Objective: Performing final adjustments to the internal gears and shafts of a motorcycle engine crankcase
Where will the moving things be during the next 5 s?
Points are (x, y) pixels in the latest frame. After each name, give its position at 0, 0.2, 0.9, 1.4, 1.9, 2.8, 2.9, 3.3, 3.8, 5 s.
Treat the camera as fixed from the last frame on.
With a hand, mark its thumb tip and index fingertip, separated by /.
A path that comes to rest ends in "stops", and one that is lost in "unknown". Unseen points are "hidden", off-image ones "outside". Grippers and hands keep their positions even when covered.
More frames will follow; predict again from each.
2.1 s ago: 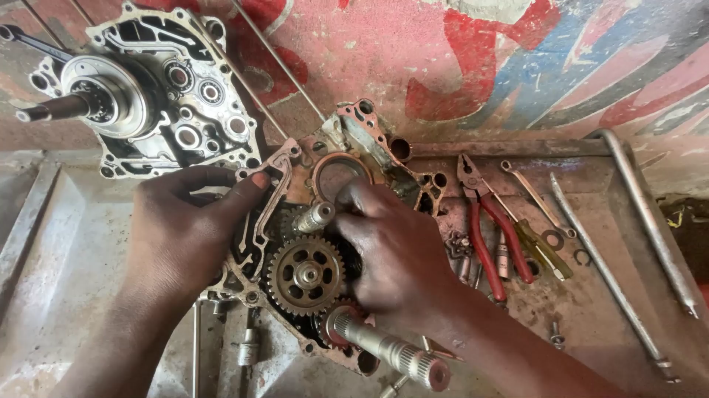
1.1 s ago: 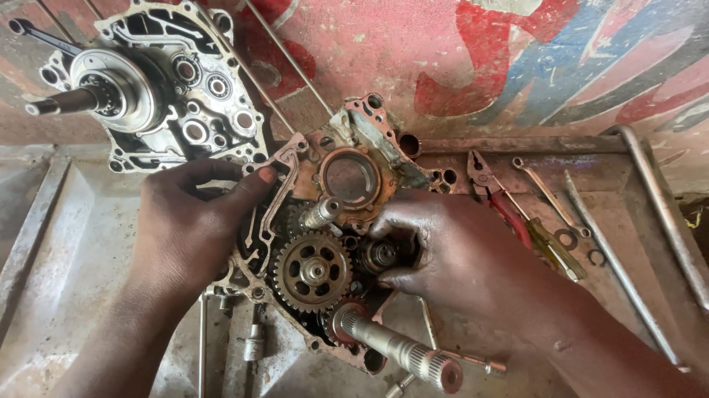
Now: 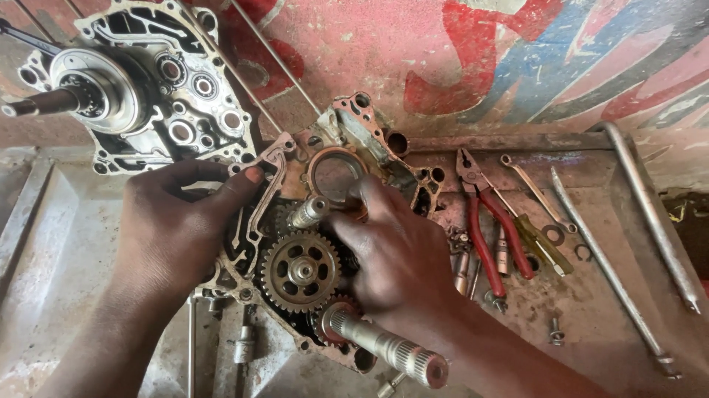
left hand: (259, 168)/(247, 187) (260, 168)/(249, 187) (296, 209)/(285, 249) (339, 238)/(301, 245) (330, 221)/(343, 195) (330, 218)/(322, 215) (332, 220)/(316, 219) (332, 217)/(316, 222) (331, 220)/(332, 210) (329, 220)/(341, 191)
right hand: (375, 245)/(326, 220) (370, 245)/(327, 220) (310, 268)/(305, 212) (317, 267)/(305, 224) (334, 268)/(325, 209) (374, 278)/(339, 224) (372, 278)/(335, 223) (368, 286)/(350, 234) (361, 278)/(344, 235) (326, 285)/(338, 216)

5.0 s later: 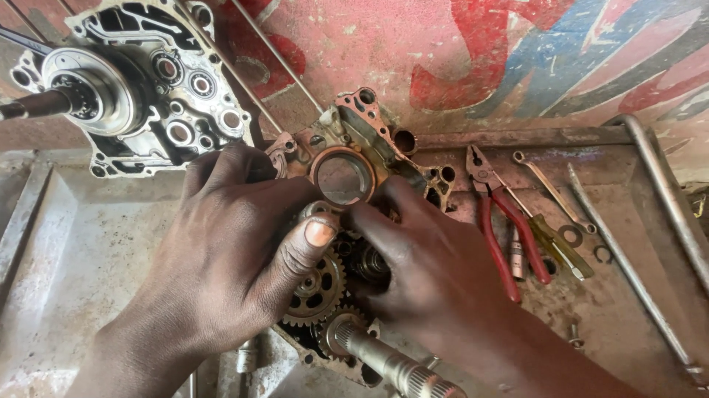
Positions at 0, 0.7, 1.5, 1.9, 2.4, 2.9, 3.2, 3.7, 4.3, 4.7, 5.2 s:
left hand: (330, 233)/(344, 197) (335, 233)/(338, 220) (332, 231)/(327, 231) (330, 232)/(332, 216) (331, 232)/(344, 201) (322, 232)/(320, 220) (327, 233)/(336, 199) (326, 233)/(324, 221) (330, 234)/(328, 216) (330, 231)/(312, 231) (331, 230)/(318, 230)
right hand: (330, 297)/(341, 223) (348, 276)/(314, 218) (364, 303)/(323, 216) (387, 224)/(370, 217) (369, 304)/(319, 238) (344, 279)/(321, 236) (362, 295)/(318, 234) (375, 291)/(321, 231) (367, 301)/(330, 222) (376, 303)/(359, 223) (375, 288)/(363, 257)

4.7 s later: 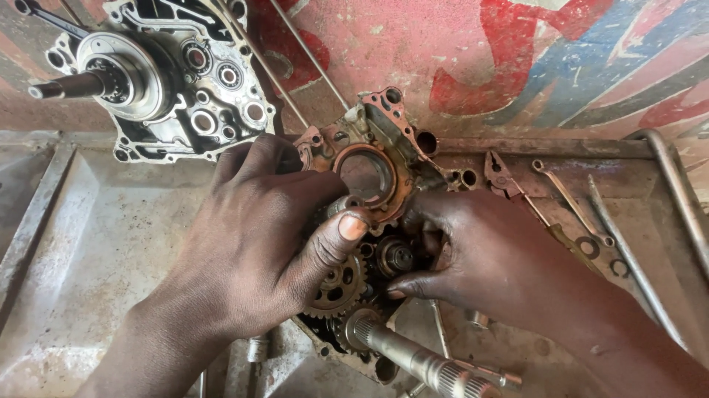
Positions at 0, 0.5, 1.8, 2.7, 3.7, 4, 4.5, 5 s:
left hand: (365, 226)/(338, 226) (365, 225)/(344, 225) (363, 225)/(337, 228) (363, 224)/(329, 231) (364, 225)/(333, 227) (365, 227)/(327, 234) (361, 224)/(322, 232) (359, 224)/(333, 226)
right hand: (394, 302)/(380, 222) (395, 287)/(384, 255) (398, 293)/(372, 234) (403, 293)/(364, 235) (392, 294)/(366, 229) (383, 285)/(345, 222) (370, 274)/(347, 239) (366, 286)/(336, 223)

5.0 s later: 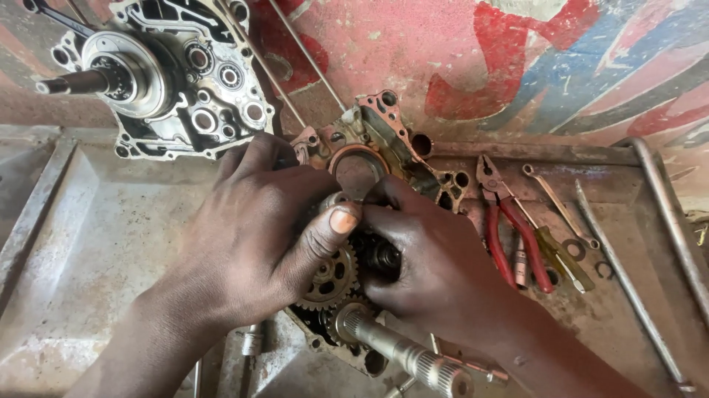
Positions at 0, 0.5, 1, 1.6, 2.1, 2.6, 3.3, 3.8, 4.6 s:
left hand: (354, 218)/(331, 222) (357, 220)/(329, 225) (359, 219)/(319, 234) (357, 222)/(322, 233) (321, 221)/(332, 218) (290, 239)/(296, 269) (295, 277)/(317, 218) (305, 271)/(322, 230) (330, 291)/(326, 247)
right hand: (360, 280)/(333, 219) (356, 267)/(336, 209) (356, 267)/(338, 228) (359, 269)/(336, 235) (354, 275)/(337, 237) (347, 268)/(325, 225) (355, 286)/(353, 259) (356, 271)/(358, 256) (344, 294)/(344, 258)

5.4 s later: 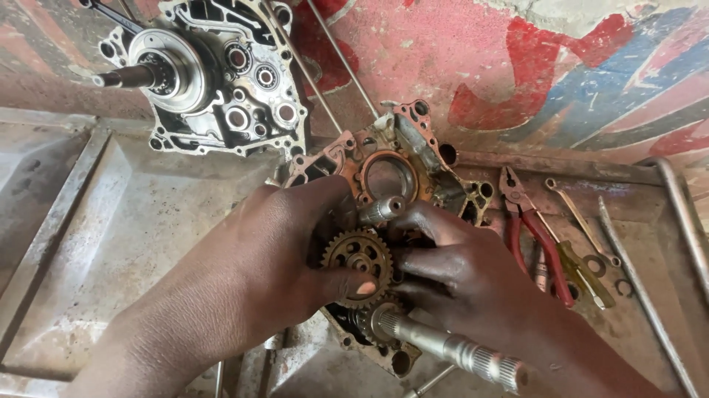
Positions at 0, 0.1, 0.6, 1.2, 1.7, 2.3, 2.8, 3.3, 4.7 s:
crankcase half with transmission gears and shafts: (378, 233) (377, 233) (376, 234) (377, 232) (377, 234) (385, 236) (388, 241) (409, 252) (426, 236)
left hand: (360, 288)/(367, 222) (363, 290)/(376, 211) (361, 288)/(372, 214) (365, 288)/(371, 222) (365, 292)/(373, 237) (411, 210)/(373, 211) (429, 218)/(403, 207) (453, 253)/(424, 247) (388, 148)/(357, 88)
right hand: (383, 293)/(374, 272) (381, 289)/(386, 277) (384, 297)/(371, 261) (389, 286)/(388, 269) (397, 286)/(392, 276) (396, 289)/(390, 276) (399, 288)/(412, 288) (412, 305)/(407, 288) (386, 296)/(424, 255)

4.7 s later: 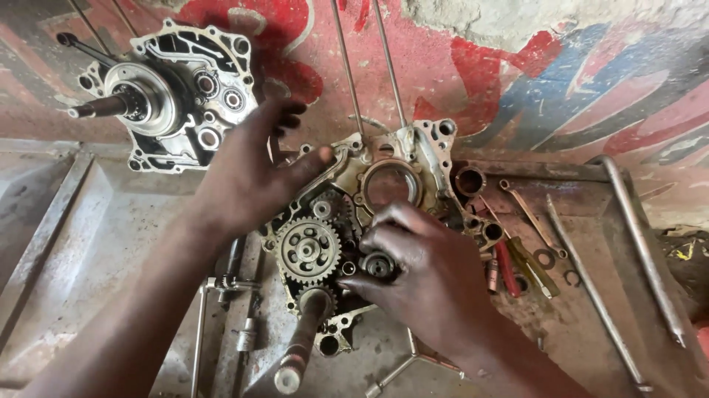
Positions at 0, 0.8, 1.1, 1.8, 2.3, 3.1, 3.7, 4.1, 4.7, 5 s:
crankcase half with transmission gears and shafts: (369, 234) (356, 238) (352, 236) (359, 237) (357, 237) (351, 240) (352, 238) stops
left hand: (331, 158)/(305, 106) (338, 209)/(326, 183) (326, 205)/(317, 192) (347, 211)/(325, 192) (336, 219)/(329, 188) (258, 182)/(305, 187) (276, 188)/(311, 205) (278, 188)/(304, 206) (309, 209)/(323, 218) (300, 204)/(322, 214)
right hand: (335, 290)/(367, 251) (344, 285)/(352, 253) (342, 281)/(339, 255) (348, 282)/(348, 252) (355, 274)/(351, 252) (344, 285)/(349, 260) (353, 260)/(350, 229) (343, 267)/(342, 242) (345, 276)/(353, 221) (353, 275)/(364, 232)

